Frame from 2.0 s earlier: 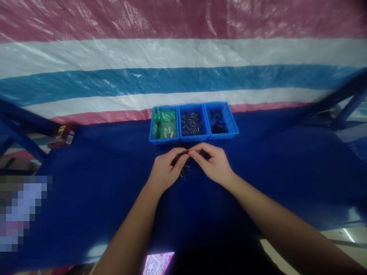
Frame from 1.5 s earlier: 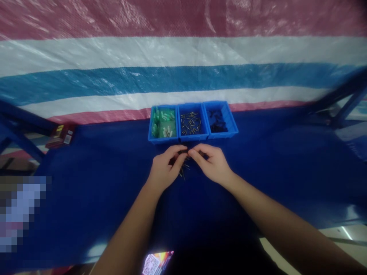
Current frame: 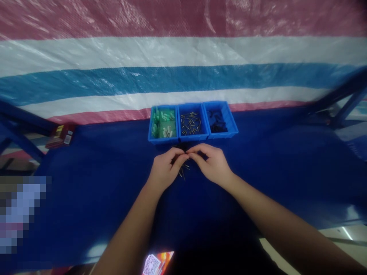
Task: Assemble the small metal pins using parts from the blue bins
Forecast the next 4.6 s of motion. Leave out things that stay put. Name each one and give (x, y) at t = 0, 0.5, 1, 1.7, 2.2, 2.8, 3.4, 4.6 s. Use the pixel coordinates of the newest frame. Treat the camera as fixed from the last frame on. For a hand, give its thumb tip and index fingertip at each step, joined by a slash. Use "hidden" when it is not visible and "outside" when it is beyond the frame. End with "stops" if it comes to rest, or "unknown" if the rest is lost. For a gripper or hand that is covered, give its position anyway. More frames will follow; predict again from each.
right hand: (190, 153)/(187, 155) (190, 153)/(186, 152) (190, 153)/(187, 155) (188, 154)/(187, 150) (189, 153)/(187, 150) (203, 139)/(203, 137) (200, 143)/(200, 143) (193, 156)/(192, 155)

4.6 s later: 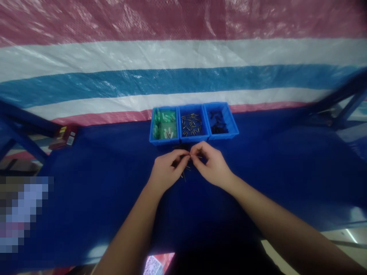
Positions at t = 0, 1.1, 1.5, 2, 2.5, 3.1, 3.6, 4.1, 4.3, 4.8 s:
left hand: (187, 158)/(188, 154) (185, 156)/(186, 154) (182, 154)/(183, 154) (182, 153)/(183, 152) (184, 155)/(185, 152) (182, 153)/(181, 158) (184, 155)/(184, 150) (182, 153)/(181, 160) (183, 154)/(184, 154) (182, 154)/(184, 153)
right hand: (193, 157)/(193, 156) (192, 155)/(192, 150) (191, 154)/(189, 150) (191, 153)/(188, 148) (191, 153)/(187, 151) (190, 155)/(187, 154) (191, 152)/(189, 150) (190, 155)/(187, 154) (189, 155)/(187, 152) (190, 153)/(188, 150)

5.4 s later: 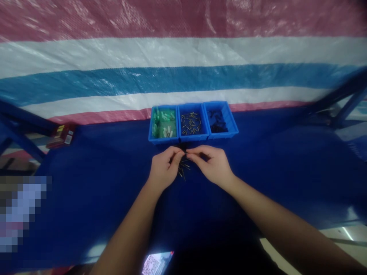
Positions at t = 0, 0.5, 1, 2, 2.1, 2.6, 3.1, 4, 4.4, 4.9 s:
left hand: (182, 153)/(183, 156) (182, 153)/(182, 162) (182, 153)/(183, 154) (189, 158)/(188, 152) (189, 157)/(189, 152) (184, 155)/(186, 155) (183, 154)/(185, 157) (184, 155)/(186, 156) (185, 155)/(186, 154) (182, 153)/(183, 148)
right hand: (188, 155)/(186, 152) (188, 155)/(186, 151) (190, 153)/(188, 148) (191, 153)/(190, 151) (192, 151)/(192, 149) (190, 151)/(190, 159) (189, 154)/(187, 154) stops

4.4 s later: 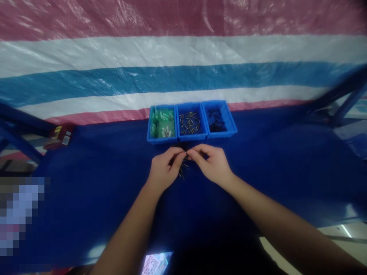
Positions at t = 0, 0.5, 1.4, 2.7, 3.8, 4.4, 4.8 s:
right hand: (188, 152)/(188, 155) (190, 151)/(187, 153) (192, 141)/(194, 156) (191, 149)/(191, 143) (189, 150)/(194, 144) (189, 150)/(192, 146) (187, 154)/(191, 147)

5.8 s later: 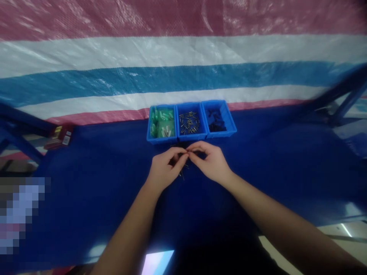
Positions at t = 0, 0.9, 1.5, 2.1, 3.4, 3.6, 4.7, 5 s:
right hand: (188, 153)/(187, 151) (188, 150)/(189, 159) (187, 151)/(189, 162) (188, 151)/(190, 161) (186, 156)/(184, 153) (186, 156)/(184, 155) (187, 152)/(190, 164) (186, 155)/(185, 156)

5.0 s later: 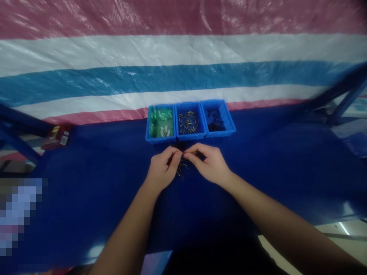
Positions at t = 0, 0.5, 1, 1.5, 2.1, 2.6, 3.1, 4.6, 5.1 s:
right hand: (185, 155)/(185, 156) (186, 156)/(184, 150) (187, 153)/(185, 152) (187, 149)/(188, 156) (187, 154)/(182, 154) (185, 154)/(183, 159) (185, 153)/(185, 149) (191, 152)/(184, 145) (192, 156)/(185, 155)

